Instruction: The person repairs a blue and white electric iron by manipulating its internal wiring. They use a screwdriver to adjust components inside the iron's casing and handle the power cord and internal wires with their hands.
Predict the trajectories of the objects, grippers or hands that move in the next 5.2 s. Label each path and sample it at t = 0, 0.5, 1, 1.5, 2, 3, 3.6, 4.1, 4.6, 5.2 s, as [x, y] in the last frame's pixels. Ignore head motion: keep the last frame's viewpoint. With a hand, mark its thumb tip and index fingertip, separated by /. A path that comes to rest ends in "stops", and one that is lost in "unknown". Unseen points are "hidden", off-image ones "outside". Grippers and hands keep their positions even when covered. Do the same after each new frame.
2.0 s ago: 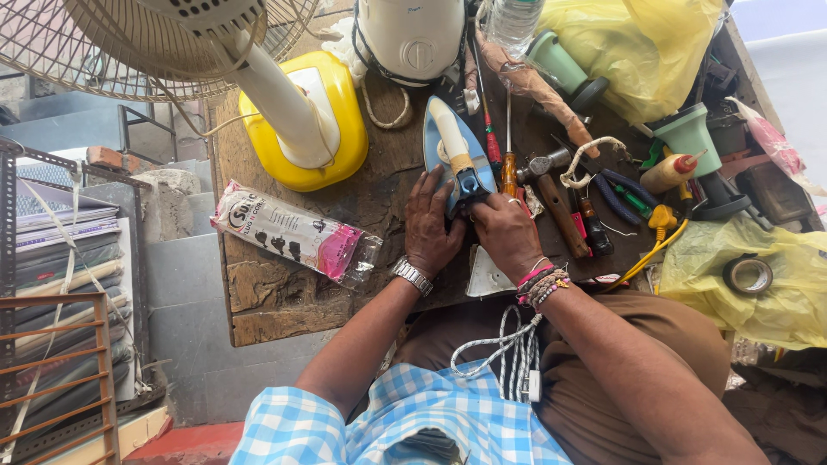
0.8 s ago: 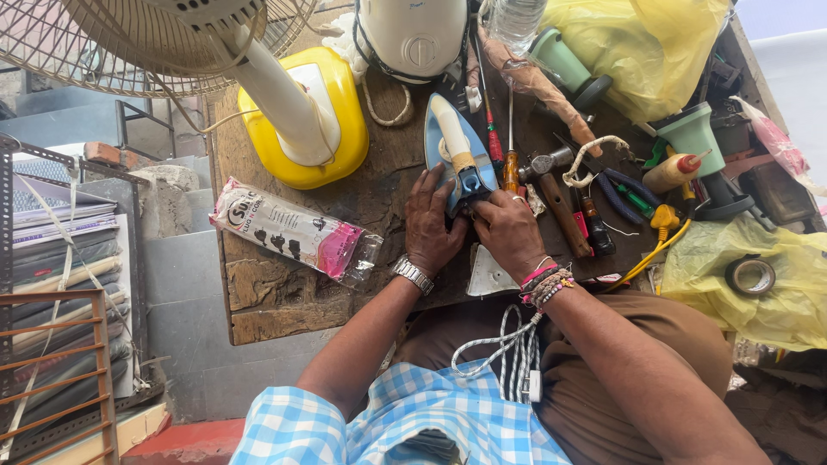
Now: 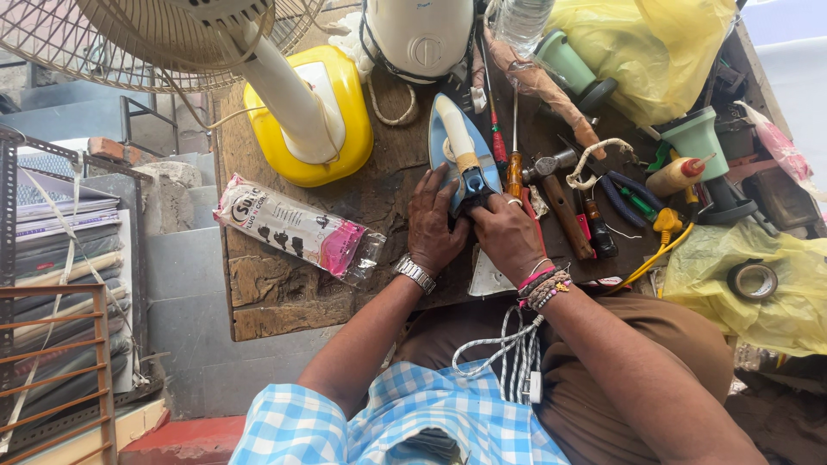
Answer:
right hand: [476, 222]/[471, 213] [478, 219]/[477, 210] [478, 219]/[478, 214] [476, 212]/[474, 205] [471, 211]/[473, 205] [469, 212]/[468, 203] [464, 212]/[476, 211] [467, 210]/[475, 211] [468, 212]/[478, 207] [483, 237]/[492, 229]

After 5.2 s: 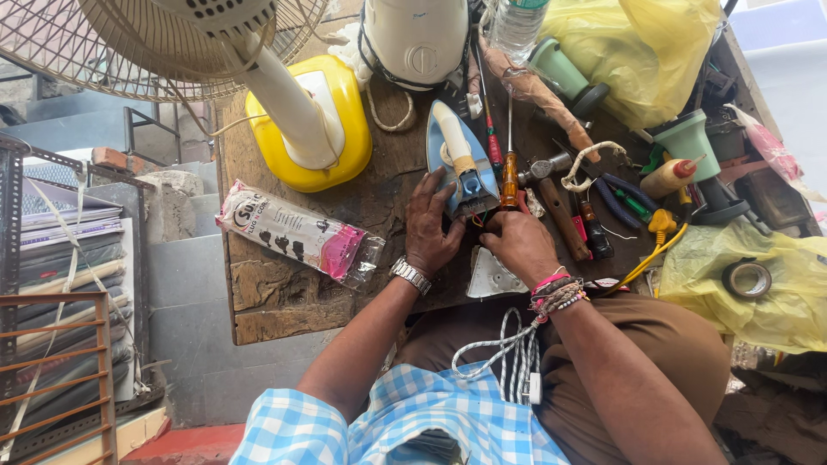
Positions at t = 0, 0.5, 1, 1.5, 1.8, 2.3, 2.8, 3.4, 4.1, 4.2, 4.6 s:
orange-handled screwdriver: [509, 164] [509, 164] [509, 164] [513, 166] [583, 157] [590, 161] [524, 190] [524, 190] [519, 190] [516, 189] [487, 173]
right hand: [483, 238]/[491, 230] [481, 238]/[490, 230] [526, 199]/[514, 189] [520, 200]/[504, 187] [583, 159]/[607, 135] [561, 168]/[616, 117] [504, 200]/[538, 156] [505, 196]/[537, 154] [501, 198]/[531, 155] [498, 197]/[524, 156] [458, 183]/[487, 129]

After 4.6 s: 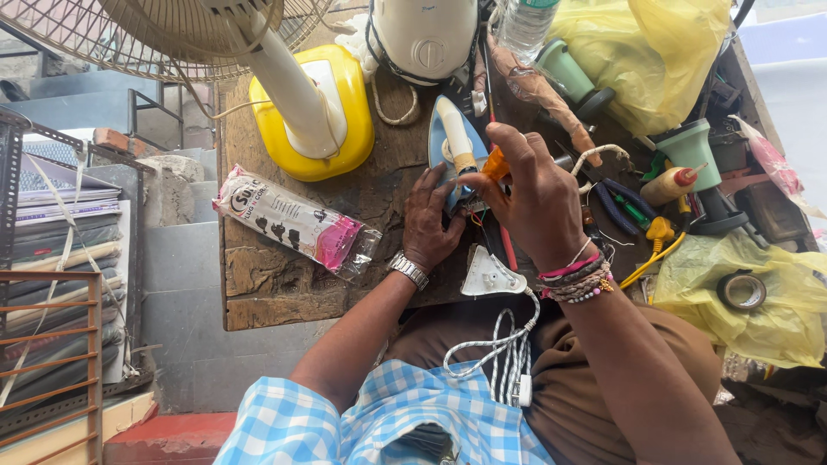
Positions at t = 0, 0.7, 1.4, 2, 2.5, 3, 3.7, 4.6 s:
orange-handled screwdriver: [494, 169] [492, 170] [489, 165] [483, 172] [476, 177] [486, 172] [480, 173] [487, 168]
right hand: [464, 178]/[497, 124] [466, 181]/[487, 125] [473, 180]/[479, 127] [463, 182]/[474, 129] [463, 186]/[463, 142] [464, 181]/[475, 129] [474, 185]/[462, 143] [475, 184]/[467, 133]

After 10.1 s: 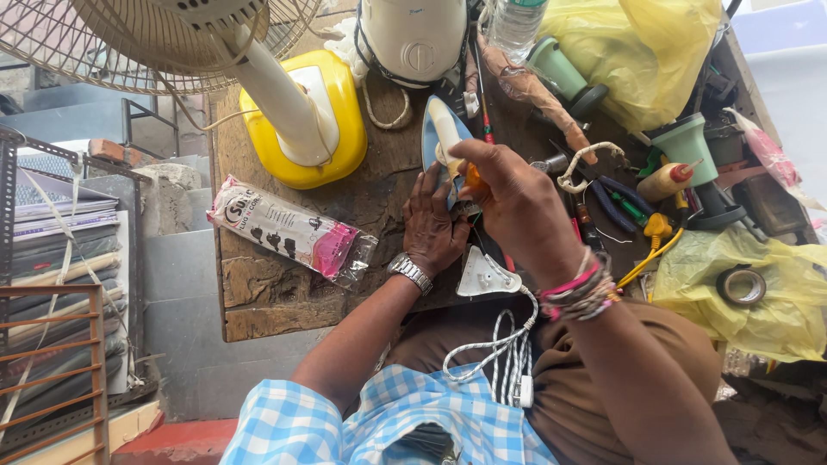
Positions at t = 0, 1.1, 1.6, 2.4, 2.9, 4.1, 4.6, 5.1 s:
blue and white electric iron: [447, 154] [449, 157] [451, 159] [460, 159] stops
orange-handled screwdriver: [472, 177] [480, 171] [516, 152] [538, 181] [534, 189] stops
white iron back cover: [486, 275] [486, 275] [486, 275] [486, 275] [486, 275] [486, 275] [493, 257] [501, 264]
left hand: [462, 223]/[447, 179] [459, 222]/[447, 178] [459, 221]/[445, 180] [464, 226]/[450, 178] [464, 224]/[450, 181] [451, 223]/[429, 181] [493, 279]/[492, 261] [479, 279]/[490, 267]
right hand: [481, 187]/[459, 150] [476, 183]/[472, 139] [484, 164]/[517, 119] [534, 219]/[533, 204] [500, 223]/[509, 215] [493, 237]/[504, 224] [483, 231]/[492, 213] [492, 246]/[490, 227]

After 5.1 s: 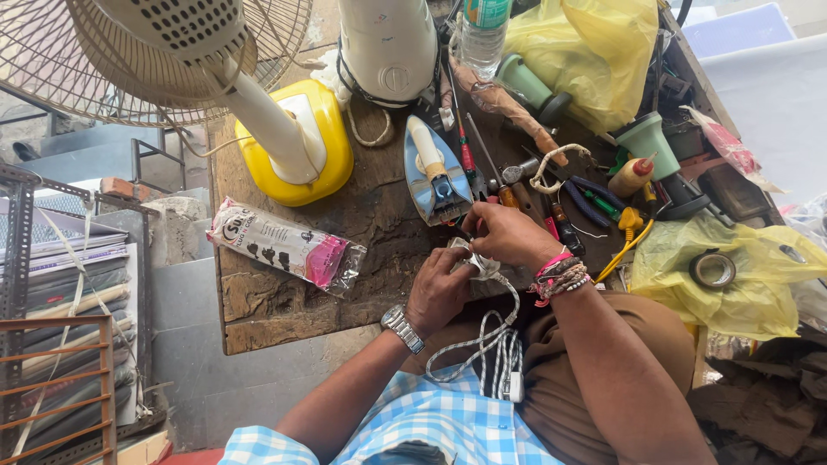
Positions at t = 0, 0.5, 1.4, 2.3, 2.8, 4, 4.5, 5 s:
white braided power cord: [492, 336] [491, 338] [484, 330] [478, 329] [477, 328] [482, 327] stops
white iron back cover: [476, 262] [492, 303] [494, 263] stops
left hand: [464, 280]/[473, 268] [474, 314]/[493, 297] [452, 216]/[421, 166] [443, 199]/[432, 182] [441, 197]/[428, 174] [439, 203]/[435, 178] [438, 206]/[434, 176] [444, 234]/[457, 205]
right hand: [473, 247]/[471, 230] [465, 227]/[472, 208] [477, 204]/[475, 206] [462, 202]/[470, 199] [450, 206]/[457, 201] [445, 213]/[448, 218] [452, 211]/[451, 221] [469, 207]/[477, 203]

